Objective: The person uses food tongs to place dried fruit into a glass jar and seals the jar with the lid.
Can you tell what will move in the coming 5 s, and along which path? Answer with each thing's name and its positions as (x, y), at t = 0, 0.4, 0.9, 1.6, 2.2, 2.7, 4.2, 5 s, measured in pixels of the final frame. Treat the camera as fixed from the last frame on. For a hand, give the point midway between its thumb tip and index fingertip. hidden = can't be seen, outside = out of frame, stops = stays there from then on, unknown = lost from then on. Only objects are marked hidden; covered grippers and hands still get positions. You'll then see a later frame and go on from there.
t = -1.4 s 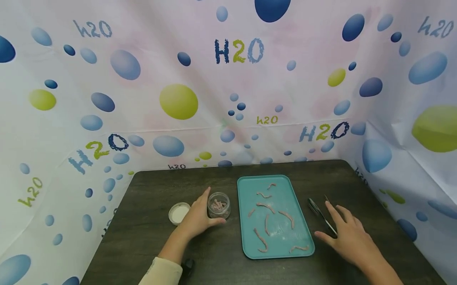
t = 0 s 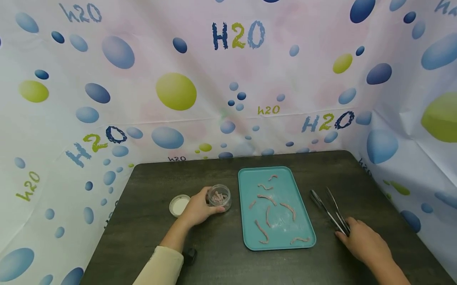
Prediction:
metal food tongs: (333, 214) (335, 211) (335, 207) (329, 208) (316, 216) (315, 215) (315, 208) (297, 199)
pink dried fruit strip: (289, 207) (289, 207) (289, 207) (289, 207) (289, 207) (289, 207) (292, 200) (275, 192)
right hand: (341, 232) (344, 228) (347, 222) (340, 219) (329, 228) (329, 229) (332, 220) (313, 211)

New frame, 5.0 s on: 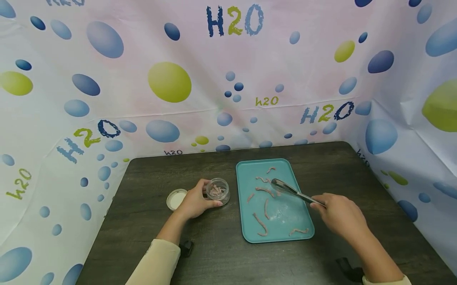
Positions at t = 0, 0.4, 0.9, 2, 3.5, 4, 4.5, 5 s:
metal food tongs: (296, 193) (281, 188) (263, 183) (239, 184) (262, 177) (279, 178) (290, 177) (292, 177)
pink dried fruit strip: (273, 186) (259, 181) (241, 176) (216, 181) (216, 188) (216, 188) hidden hidden
right hand: (312, 204) (296, 199) (278, 194) (253, 193) (275, 188) (293, 187) (303, 187) (305, 187)

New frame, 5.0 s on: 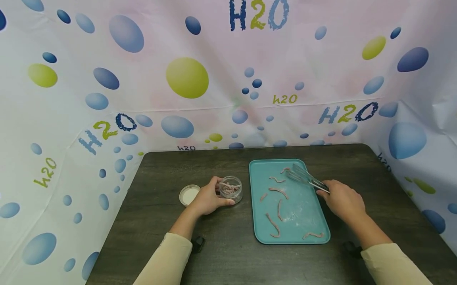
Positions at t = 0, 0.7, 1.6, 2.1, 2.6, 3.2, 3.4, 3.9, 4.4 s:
metal food tongs: (308, 178) (306, 176) (307, 176) (309, 176) (311, 173) (302, 169) (298, 169) (289, 171) (276, 176)
short pink dried fruit strip: (286, 169) (286, 169) (285, 169) (287, 167) (288, 165) (278, 161) (274, 161) (263, 163) (250, 171)
right hand: (321, 190) (318, 185) (319, 186) (321, 186) (322, 183) (315, 179) (311, 180) (301, 181) (289, 185)

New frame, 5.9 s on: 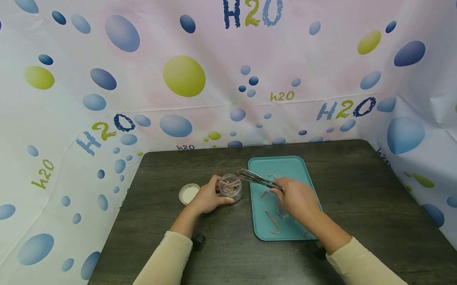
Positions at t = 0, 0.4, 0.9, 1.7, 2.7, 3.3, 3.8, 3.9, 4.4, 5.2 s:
metal food tongs: (259, 179) (270, 176) (282, 176) (301, 188) (304, 197) (305, 198) (305, 198) (305, 198) (307, 195) (306, 191)
right hand: (272, 188) (281, 185) (294, 187) (313, 199) (318, 208) (319, 210) (319, 209) (320, 209) (321, 207) (320, 203)

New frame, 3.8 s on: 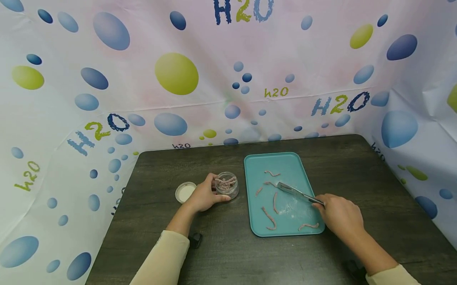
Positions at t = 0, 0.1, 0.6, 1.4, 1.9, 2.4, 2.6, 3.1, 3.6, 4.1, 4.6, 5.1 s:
metal food tongs: (301, 194) (301, 194) (302, 191) (301, 187) (293, 183) (283, 181) (277, 181) (263, 181) (256, 182) (257, 178) (267, 174) (285, 176)
pink dried fruit strip: (273, 184) (274, 182) (275, 180) (274, 176) (266, 173) (256, 172) (248, 171) (233, 178) (226, 180) (225, 180) hidden hidden
right hand: (315, 205) (315, 205) (317, 203) (315, 199) (309, 194) (298, 191) (292, 190) (277, 189) (270, 191) (270, 187) (280, 183) (300, 187)

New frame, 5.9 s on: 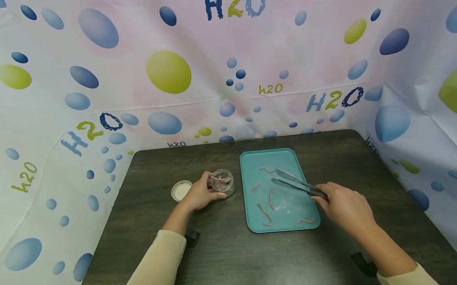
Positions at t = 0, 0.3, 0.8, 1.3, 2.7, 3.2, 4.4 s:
metal food tongs: (299, 184) (307, 190) (318, 205) (328, 217) (331, 222) (328, 215) (304, 200)
wavy pink dried fruit strip: (305, 221) (305, 221) (305, 221) (305, 221) (300, 217) (297, 210) (277, 197)
right hand: (315, 196) (321, 202) (333, 216) (342, 227) (348, 234) (344, 228) (318, 211)

